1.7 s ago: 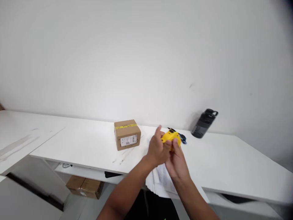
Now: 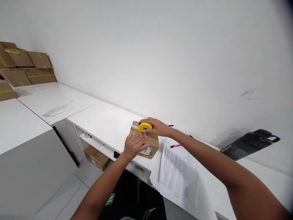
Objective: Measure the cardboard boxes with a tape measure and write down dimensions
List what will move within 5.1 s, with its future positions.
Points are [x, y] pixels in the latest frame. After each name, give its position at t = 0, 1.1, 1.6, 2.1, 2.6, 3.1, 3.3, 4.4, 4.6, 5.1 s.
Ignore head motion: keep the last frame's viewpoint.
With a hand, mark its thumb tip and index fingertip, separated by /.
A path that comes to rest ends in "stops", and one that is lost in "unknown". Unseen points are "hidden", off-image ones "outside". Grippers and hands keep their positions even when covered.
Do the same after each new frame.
yellow tape measure: [145, 127] [170, 134] [168, 134] [166, 134] [167, 134] [165, 134] [165, 134] [159, 119] [152, 119] [145, 118]
left hand: [146, 144]/[146, 137] [141, 132]/[140, 126] [141, 132]/[140, 126] [141, 132]/[139, 126] [141, 132]/[140, 126] [141, 132]/[139, 126] [141, 132]/[139, 126] [140, 134]/[129, 125] [138, 135]/[130, 128] [137, 128]/[135, 130]
right hand: [144, 131]/[139, 123] [170, 138]/[164, 129] [170, 139]/[162, 132] [169, 137]/[162, 130] [168, 137]/[162, 130] [168, 138]/[162, 132] [167, 138]/[163, 131] [159, 123]/[157, 112] [150, 120]/[150, 109] [142, 119]/[146, 106]

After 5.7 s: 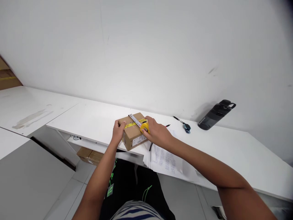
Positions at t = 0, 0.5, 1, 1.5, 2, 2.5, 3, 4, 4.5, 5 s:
small cardboard box with yellow tape: [134, 131] [134, 131] [133, 130] [121, 133] [118, 139] [119, 141] [120, 136] [120, 136] [124, 139] [125, 140]
yellow tape measure: [145, 126] [146, 130] [148, 126] [133, 115] [109, 123] [110, 125] [138, 129] [139, 129] [123, 125] [118, 118]
left hand: [125, 121]/[124, 122] [125, 121]/[124, 123] [123, 121]/[121, 123] [106, 133]/[101, 128] [109, 131]/[105, 125] [107, 131]/[105, 124] [108, 130]/[106, 124] [107, 129]/[105, 122] [113, 128]/[111, 121] [113, 128]/[109, 121]
right hand: [143, 129]/[144, 119] [145, 133]/[146, 124] [146, 128]/[149, 117] [130, 119]/[133, 105] [108, 126]/[105, 117] [110, 128]/[107, 122] [137, 133]/[133, 126] [138, 133]/[135, 124] [123, 128]/[120, 120] [117, 121]/[116, 109]

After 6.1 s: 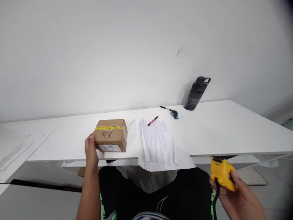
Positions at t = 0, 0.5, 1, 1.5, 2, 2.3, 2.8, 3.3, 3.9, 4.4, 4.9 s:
small cardboard box with yellow tape: [111, 135] [111, 134] [112, 132] [114, 125] [115, 120] [116, 116] stops
yellow tape measure: [223, 173] [201, 156] [184, 125] [181, 122] stops
red pen: [153, 120] [153, 120] [153, 120] [153, 120] [168, 119] [174, 125] [174, 125] [175, 124] stops
left hand: [90, 137]/[93, 134] [95, 138]/[92, 133] [95, 136]/[97, 131] [98, 128]/[100, 125] [101, 121]/[102, 119] [103, 117]/[104, 114] [105, 117]/[106, 114] stops
right hand: [230, 171]/[222, 168] [201, 155]/[203, 152] [184, 123]/[189, 121] [164, 121]/[157, 115] [165, 118]/[163, 117] [166, 121]/[163, 126] [165, 123]/[168, 129] [166, 123]/[169, 129] stops

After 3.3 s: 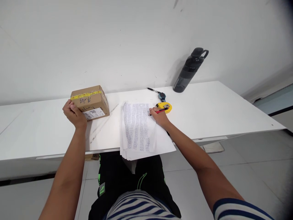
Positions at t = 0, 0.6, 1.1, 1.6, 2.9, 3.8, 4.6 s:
small cardboard box with yellow tape: [90, 103] [90, 103] [91, 103] [91, 103] [102, 118] [105, 121] [105, 118]
yellow tape measure: [165, 108] [165, 108] [165, 108] [165, 108] [158, 108] [77, 109] [118, 102]
red pen: [158, 111] [159, 112] [159, 112] [161, 111] [127, 128] stops
left hand: [71, 106]/[72, 103] [72, 106]/[73, 103] [72, 106]/[73, 103] [72, 106]/[73, 103] [85, 120]/[85, 113] [88, 117]/[84, 110] [88, 116]/[87, 109]
right hand: [150, 109]/[152, 116] [150, 110]/[154, 116] [150, 110]/[155, 116] [151, 110]/[154, 116] [155, 106]/[163, 107] [81, 111]/[73, 104] [120, 105]/[115, 99]

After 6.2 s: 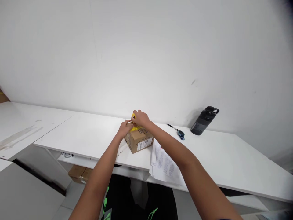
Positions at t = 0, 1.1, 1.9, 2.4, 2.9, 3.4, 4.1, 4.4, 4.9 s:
small cardboard box with yellow tape: [138, 137] [139, 135] [138, 138] [130, 136] [126, 138] [122, 138] [122, 133] stops
yellow tape measure: [134, 116] [151, 136] [136, 120] [140, 119] [136, 122] [145, 135] [146, 131] stops
red pen: [162, 147] [162, 147] [162, 147] [162, 147] [162, 147] [162, 147] [169, 138] [200, 143] [192, 139]
left hand: [133, 124]/[130, 120] [136, 125]/[135, 123] [135, 125]/[134, 123] [117, 134]/[118, 131] [111, 138]/[111, 134] [107, 134]/[110, 133] [164, 175]/[167, 171] [181, 158]/[182, 152] [179, 162]/[181, 155]
right hand: [133, 117]/[134, 115] [150, 138]/[152, 126] [134, 121]/[137, 112] [137, 119]/[142, 107] [133, 123]/[139, 110] [143, 133]/[149, 124] [173, 140]/[169, 137] [187, 136]/[184, 139] [180, 139]/[181, 145]

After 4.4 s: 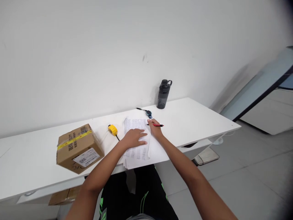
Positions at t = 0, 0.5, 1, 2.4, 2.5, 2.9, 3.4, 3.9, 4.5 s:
small cardboard box with yellow tape: [79, 149] [79, 149] [79, 149] [79, 149] [79, 149] [79, 149] [82, 153] [88, 158] [90, 155]
yellow tape measure: [113, 130] [113, 130] [113, 130] [113, 130] [113, 130] [113, 130] [112, 133] [67, 141] [95, 139]
red pen: [156, 125] [153, 123] [153, 123] [155, 123] [154, 123] [150, 127] [136, 137] stops
left hand: [148, 144]/[148, 137] [148, 147]/[150, 139] [148, 146]/[150, 139] [149, 147]/[150, 139] [149, 147]/[150, 139] [146, 143]/[148, 137] [62, 154]/[56, 149] [65, 156]/[69, 144] [65, 156]/[66, 148]
right hand: [149, 119]/[148, 123] [145, 124]/[148, 129] [146, 124]/[149, 129] [148, 124]/[150, 129] [147, 124]/[151, 129] [146, 125]/[145, 126] [110, 137]/[114, 129] [64, 145]/[55, 139] [93, 148]/[87, 132]

